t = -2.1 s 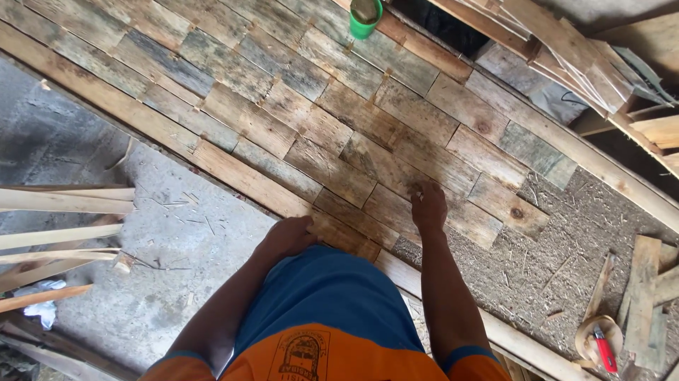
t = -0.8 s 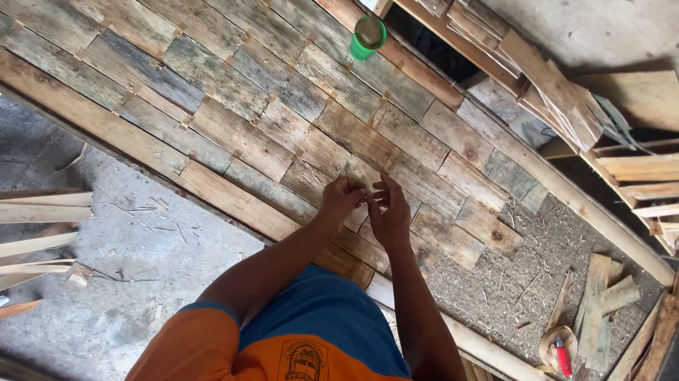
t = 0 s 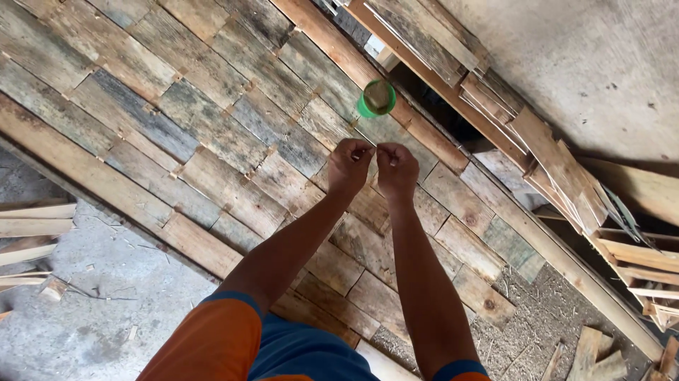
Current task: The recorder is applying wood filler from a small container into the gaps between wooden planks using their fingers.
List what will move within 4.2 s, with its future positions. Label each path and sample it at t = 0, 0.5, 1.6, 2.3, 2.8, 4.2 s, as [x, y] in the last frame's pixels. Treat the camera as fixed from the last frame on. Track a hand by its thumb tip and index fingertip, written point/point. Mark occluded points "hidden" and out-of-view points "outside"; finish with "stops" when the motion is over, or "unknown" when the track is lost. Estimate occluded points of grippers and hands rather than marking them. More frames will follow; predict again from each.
small strip of brown paper tape: [372, 148] [378, 103] [380, 96] [372, 96] [367, 100] [360, 203]
left hand: [372, 149]/[368, 149] [372, 98]/[371, 98] [374, 94]/[367, 77] [365, 97]/[355, 86] [365, 99]/[354, 88] [348, 239]/[350, 227]
right hand: [382, 151]/[381, 147] [378, 103]/[393, 93] [388, 99]/[400, 81] [380, 94]/[395, 83] [377, 93]/[386, 90] [361, 201]/[363, 200]

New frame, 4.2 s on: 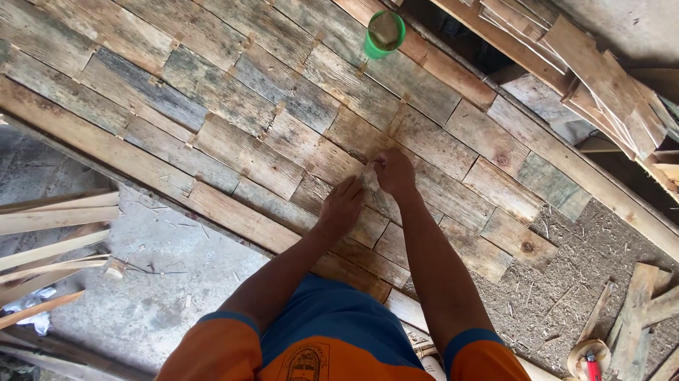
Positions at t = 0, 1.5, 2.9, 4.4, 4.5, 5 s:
small strip of brown paper tape: [370, 166] [365, 160] hidden hidden [397, 234] [358, 213]
left hand: [361, 203]/[362, 191] [364, 196]/[363, 172] [347, 188]/[350, 164] [356, 233]/[356, 226] [365, 222]/[366, 228] [354, 207]/[355, 203]
right hand: [372, 164]/[374, 163] [362, 158]/[377, 153] [371, 174]/[380, 157] [415, 228]/[417, 226] [392, 231]/[395, 230] [360, 229]/[358, 226]

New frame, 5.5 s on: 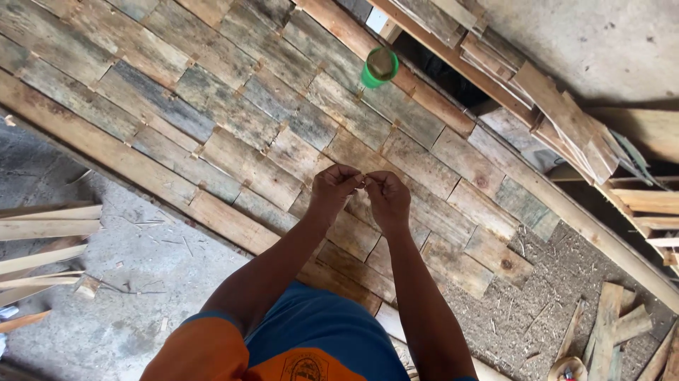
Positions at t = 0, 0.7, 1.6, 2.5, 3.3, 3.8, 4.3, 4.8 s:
small strip of brown paper tape: [364, 180] [371, 74] [368, 74] [364, 73] [351, 111] [357, 172] [342, 196] [338, 191]
left hand: [358, 175]/[358, 173] [366, 73]/[363, 72] [356, 66]/[344, 60] [355, 72]/[346, 59] [345, 113]/[331, 106] [334, 184]/[328, 176] [331, 222]/[331, 206] [328, 220]/[331, 196]
right hand: [369, 180]/[368, 177] [370, 72]/[377, 68] [376, 77]/[386, 65] [368, 72]/[380, 70] [361, 110]/[360, 109] [366, 173]/[368, 174] [349, 195]/[350, 193] [343, 188]/[346, 187]

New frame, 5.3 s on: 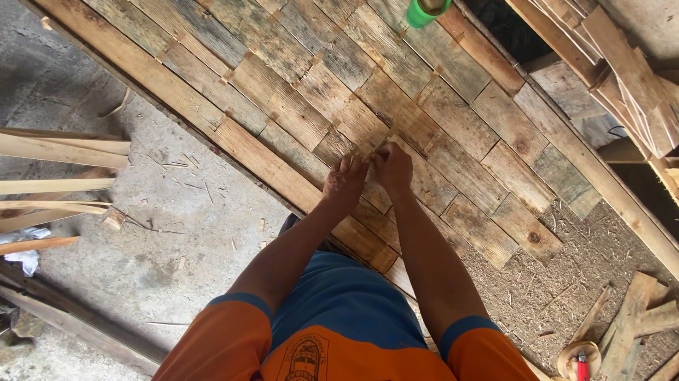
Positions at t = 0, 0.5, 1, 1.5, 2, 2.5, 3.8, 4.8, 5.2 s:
small strip of brown paper tape: [370, 158] [372, 155] [373, 154] [371, 152] hidden hidden hidden [411, 155] [425, 97]
left hand: [362, 188]/[367, 156] [361, 186]/[366, 154] [360, 187]/[369, 151] [357, 178]/[363, 152] [349, 178]/[365, 154] [354, 179]/[365, 156] [375, 197]/[381, 180] [400, 154]/[399, 146] [421, 92]/[421, 77]
right hand: [372, 154]/[379, 154] [373, 150]/[385, 151] [377, 147]/[387, 149] [369, 150]/[384, 151] [368, 163]/[386, 146] [441, 204]/[447, 201] [442, 210]/[446, 211] [413, 166]/[424, 155] [430, 104]/[431, 102]

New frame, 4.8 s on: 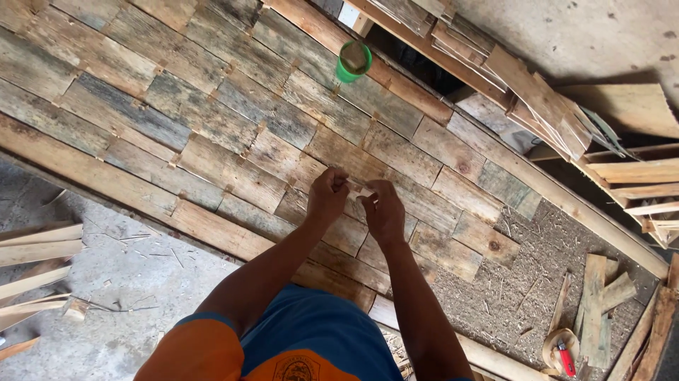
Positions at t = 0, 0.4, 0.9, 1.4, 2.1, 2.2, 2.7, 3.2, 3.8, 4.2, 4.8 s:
small strip of brown paper tape: [358, 185] [359, 128] [353, 81] [350, 72] [354, 78] [355, 76] [348, 74] [339, 74] [337, 84] [375, 119] [448, 126]
left hand: [348, 184]/[346, 177] [353, 126]/[351, 113] [346, 75]/[341, 62] [339, 62]/[329, 48] [340, 68]/[324, 59] [341, 62]/[330, 54] [340, 78]/[330, 57] [331, 74]/[316, 64] [331, 85]/[317, 75] [372, 115]/[359, 101] [428, 139]/[434, 125]
right hand: [360, 197]/[368, 185] [366, 133]/[366, 131] [357, 84]/[358, 84] [354, 73]/[367, 65] [360, 78]/[372, 66] [359, 75]/[369, 60] [362, 68]/[363, 55] [350, 73]/[363, 68] [361, 74]/[368, 72] [384, 118]/[382, 121] [455, 124]/[457, 129]

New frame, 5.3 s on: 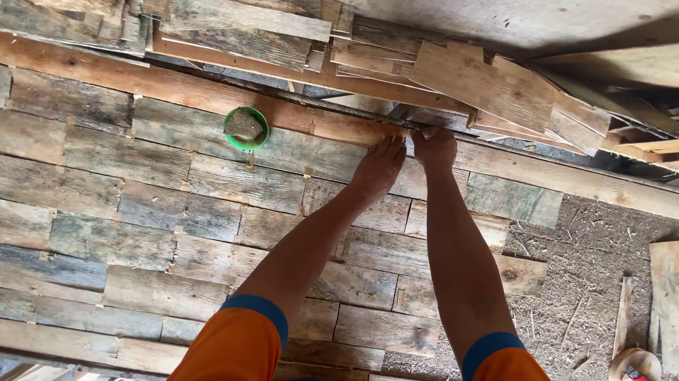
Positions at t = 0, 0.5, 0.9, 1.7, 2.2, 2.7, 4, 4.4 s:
left hand: [394, 162]/[401, 142] [394, 161]/[400, 137] [395, 161]/[401, 135] [393, 157]/[402, 138] [400, 159]/[404, 127] [389, 181]/[384, 149] [266, 349]/[261, 347] [270, 349]/[266, 345]
right hand: [413, 132]/[420, 136] [411, 135]/[418, 138] [413, 132]/[426, 136] [412, 134]/[426, 135] [408, 128]/[426, 134] [427, 128]/[431, 123] [431, 312]/[434, 304] [437, 313]/[444, 301]

